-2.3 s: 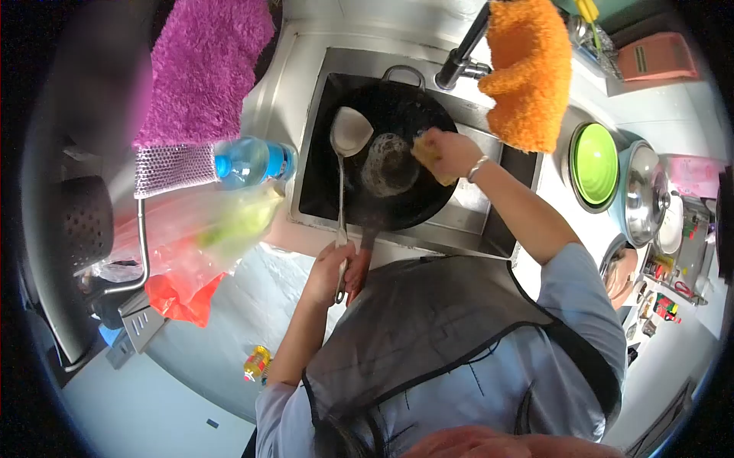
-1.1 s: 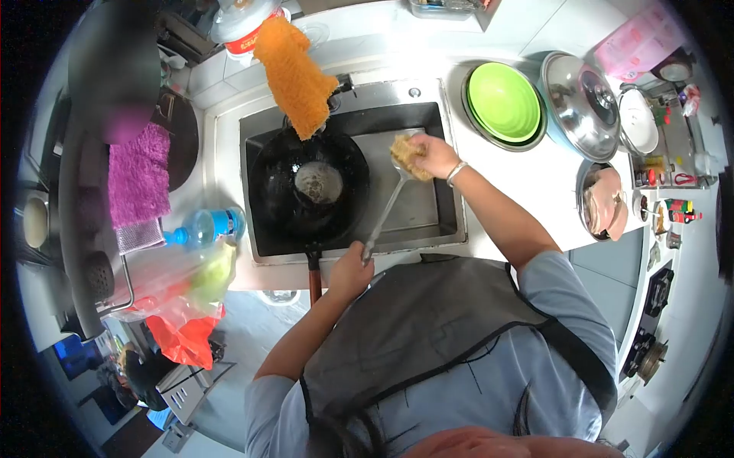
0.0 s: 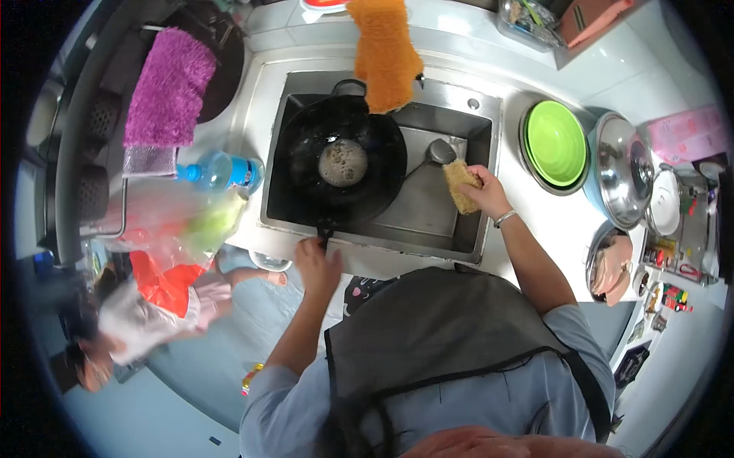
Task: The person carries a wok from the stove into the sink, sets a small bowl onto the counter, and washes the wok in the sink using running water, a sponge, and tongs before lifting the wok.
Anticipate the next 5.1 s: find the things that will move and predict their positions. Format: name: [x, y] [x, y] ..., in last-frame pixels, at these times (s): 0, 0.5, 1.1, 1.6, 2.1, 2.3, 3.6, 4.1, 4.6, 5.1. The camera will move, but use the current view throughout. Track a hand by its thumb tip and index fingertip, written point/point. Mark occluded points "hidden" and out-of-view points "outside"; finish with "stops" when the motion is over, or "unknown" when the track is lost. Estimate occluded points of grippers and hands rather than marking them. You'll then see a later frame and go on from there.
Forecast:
black wok with wooden handle: [341, 161] [344, 168] [417, 173] [416, 175] [411, 166] stops
yellow sponge: [461, 185] [467, 179] [496, 173] [472, 178] [464, 195] [466, 201] [411, 177] [431, 185] [437, 172] [416, 182]
metal tongs: hidden hidden [326, 180] [326, 180] [326, 180] [328, 171] [359, 176] [424, 193] [408, 194] [416, 199]
left hand: [341, 253]/[324, 242] [324, 279]/[317, 279] [370, 280]/[356, 276] [384, 269]/[370, 270] [316, 189]/[309, 187] [326, 189]/[314, 187] [335, 222]/[327, 216] [380, 229]/[371, 219] [377, 226]/[373, 221] [382, 209]/[394, 216]
right hand: [461, 187]/[464, 174] [467, 180]/[470, 167] [499, 174]/[501, 159] [474, 180]/[475, 162] [467, 196]/[469, 180] [468, 204]/[471, 188] [415, 185]/[414, 161] [428, 189]/[422, 180] [447, 180]/[442, 166] [427, 201]/[429, 177]

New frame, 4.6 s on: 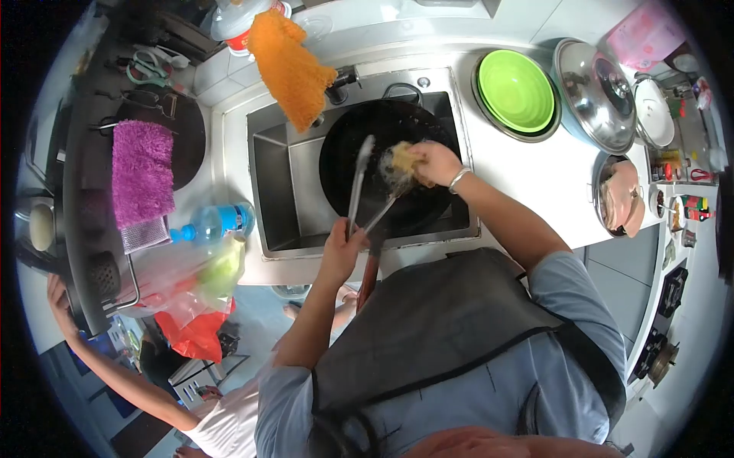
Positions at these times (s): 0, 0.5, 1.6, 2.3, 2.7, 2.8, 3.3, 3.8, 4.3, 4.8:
yellow sponge: [405, 160] [376, 178] [377, 164] [377, 188] [381, 190] [385, 181] [377, 176] [384, 165] [361, 212] [374, 160]
metal tongs: [367, 192] [371, 196] [372, 201] [367, 196] [361, 200] [360, 204] [350, 221] [347, 225] [352, 194] [351, 221]
left hand: [360, 230]/[356, 226] [357, 213]/[369, 216] [361, 236]/[377, 234] [354, 225]/[369, 237] [354, 228]/[365, 241] [355, 229]/[368, 241] [356, 229]/[366, 245] [353, 232]/[363, 248] [361, 213]/[369, 220] [357, 225]/[365, 228]
right hand: [417, 165]/[409, 153] [393, 192]/[386, 170] [389, 184]/[376, 166] [395, 191]/[379, 182] [390, 187]/[381, 182] [389, 181]/[379, 175] [390, 180]/[380, 171] [394, 165]/[388, 155] [378, 212]/[364, 196] [385, 167]/[374, 151]

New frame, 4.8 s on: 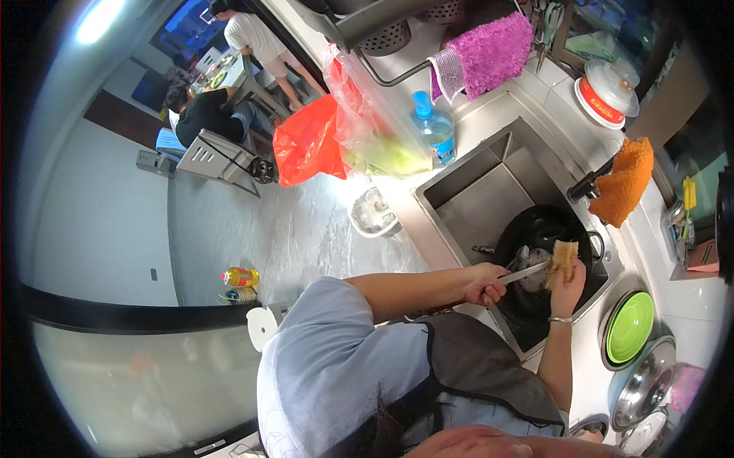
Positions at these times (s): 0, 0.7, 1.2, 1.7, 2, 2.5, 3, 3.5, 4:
yellow sponge: [562, 260] [537, 266] [573, 268] [550, 268] [548, 276] [567, 285] [581, 259] [580, 274] [558, 259]
metal tongs: [526, 271] [525, 270] [517, 255] [540, 258] [542, 268] [541, 260] [542, 270] [530, 279] [546, 279]
left hand: [507, 271]/[510, 280] [510, 270]/[513, 279] [511, 270]/[507, 269] [510, 280]/[514, 263] [509, 285]/[513, 272] [509, 276]/[510, 263] [512, 284]/[513, 273] [505, 283]/[510, 280] [514, 277]/[526, 294]
right hand: [560, 271]/[569, 258] [540, 280]/[549, 265] [569, 273]/[580, 262] [551, 276]/[555, 260] [548, 282]/[550, 266] [565, 290]/[578, 278] [569, 274]/[580, 263] [577, 278]/[586, 268] [557, 275]/[566, 261]

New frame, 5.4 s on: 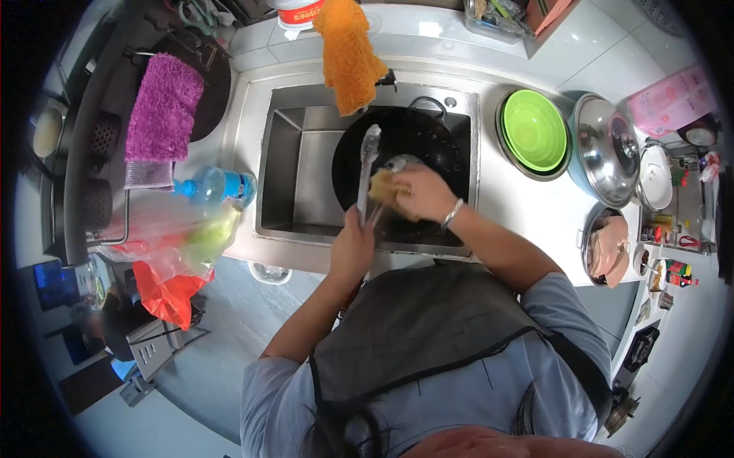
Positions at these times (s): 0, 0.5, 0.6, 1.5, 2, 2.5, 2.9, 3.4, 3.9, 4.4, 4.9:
yellow sponge: [390, 192] [385, 126] [396, 112] [366, 150] [358, 154] [362, 149] [377, 145] [347, 136] [340, 136] [380, 120] [403, 165]
metal tongs: [367, 183] [345, 192] [346, 187] [379, 186] [377, 192] [390, 183] [381, 187] [385, 168] [389, 170] [377, 162] [364, 159]
left hand: [368, 224]/[354, 206] [343, 224]/[336, 208] [345, 220]/[337, 206] [375, 188]/[376, 188] [372, 177]/[381, 181] [374, 165]/[386, 170] [376, 163]/[390, 165] [376, 158]/[387, 161] [366, 143]/[382, 146] [370, 151]/[378, 152] [379, 188]/[365, 174]
right hand: [400, 196]/[391, 182] [391, 120]/[383, 95] [393, 105]/[391, 83] [354, 145]/[351, 143] [340, 162]/[337, 131] [350, 128]/[341, 130] [382, 114]/[364, 120] [345, 144]/[346, 121] [340, 162]/[353, 144] [369, 144]/[376, 129] [394, 158]/[389, 160]

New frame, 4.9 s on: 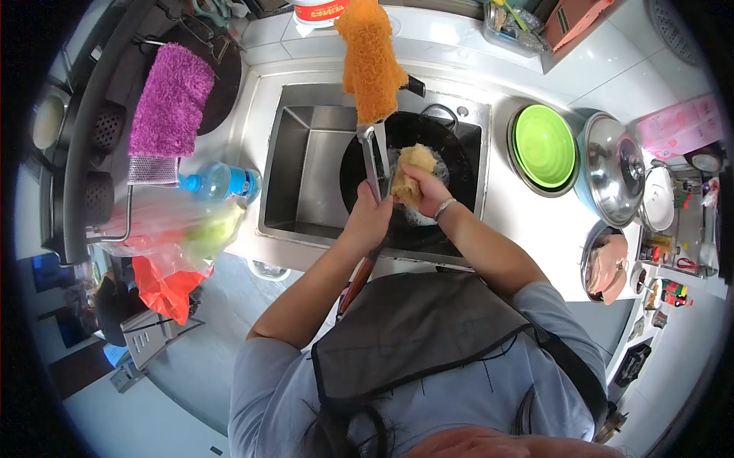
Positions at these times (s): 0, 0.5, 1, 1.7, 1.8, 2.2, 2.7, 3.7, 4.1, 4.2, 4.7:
yellow sponge: [413, 173] [414, 169] [446, 164] [453, 126] [453, 132] [413, 160] [434, 154] [398, 169] [370, 161] [374, 160] [387, 182]
metal tongs: [375, 166] [377, 163] [401, 189] [407, 144] [408, 152] [376, 196] [388, 179] [366, 155] [292, 157] [281, 143] [261, 25]
left hand: [389, 196]/[375, 180] [391, 196]/[375, 183] [383, 204]/[404, 205] [390, 156]/[408, 165] [388, 162]/[407, 170] [363, 216]/[384, 216] [382, 179]/[393, 188] [381, 166]/[361, 157] [297, 142]/[280, 156] [282, 125]/[270, 138] outside
right hand: [405, 166]/[398, 167] [404, 163]/[397, 164] [441, 157]/[431, 156] [443, 117]/[439, 118] [443, 123]/[438, 124] [408, 153]/[399, 154] [428, 147]/[420, 149] [397, 155]/[388, 159] [360, 149]/[364, 140] [360, 151]/[366, 136] [377, 187]/[386, 191]

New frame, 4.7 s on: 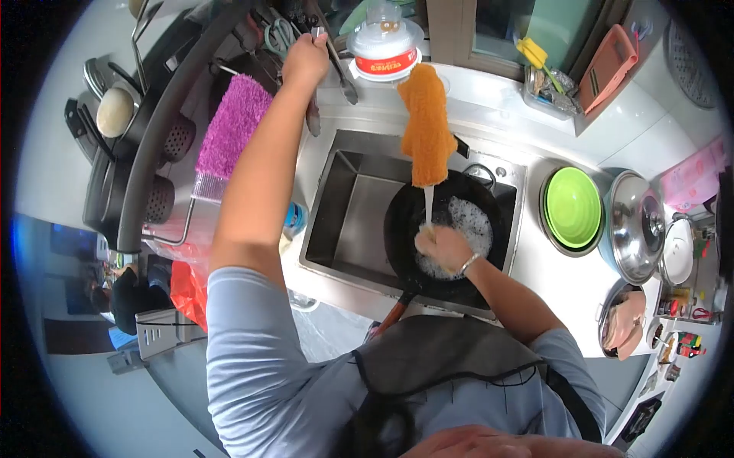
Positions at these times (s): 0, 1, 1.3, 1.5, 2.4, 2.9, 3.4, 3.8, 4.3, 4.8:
black wok with wooden handle: [445, 231] [445, 231] [445, 231] [445, 231] [439, 230] [425, 221] [413, 224] [397, 229] [371, 221] [381, 217]
yellow sponge: [428, 235] [445, 252] [441, 244] [457, 223] [476, 201] [503, 218] [506, 221] [495, 211] [461, 176] [472, 171]
metal tongs: [328, 74] [320, 47] [324, 41] [321, 53] stops
black faucet: [460, 148] [460, 148] [460, 148] [460, 148] [460, 148] [460, 148] [460, 148] [460, 148] [439, 158] [450, 149]
left hand: [322, 34]/[314, 42] [302, 9]/[294, 21] [323, 37]/[308, 31] [339, 141]/[331, 128] [386, 319]/[384, 316] [363, 311]/[359, 306] [339, 307]/[333, 299] [314, 315]/[308, 307] [315, 326]/[310, 322] [363, 325]/[359, 322]
right hand: [419, 238]/[425, 243] [432, 243]/[438, 244] [429, 241]/[438, 233] [446, 227]/[452, 215] [464, 193]/[465, 183] [497, 209]/[495, 199] [499, 211]/[499, 200] [486, 204]/[487, 192] [457, 165]/[451, 157] [465, 158]/[463, 151]

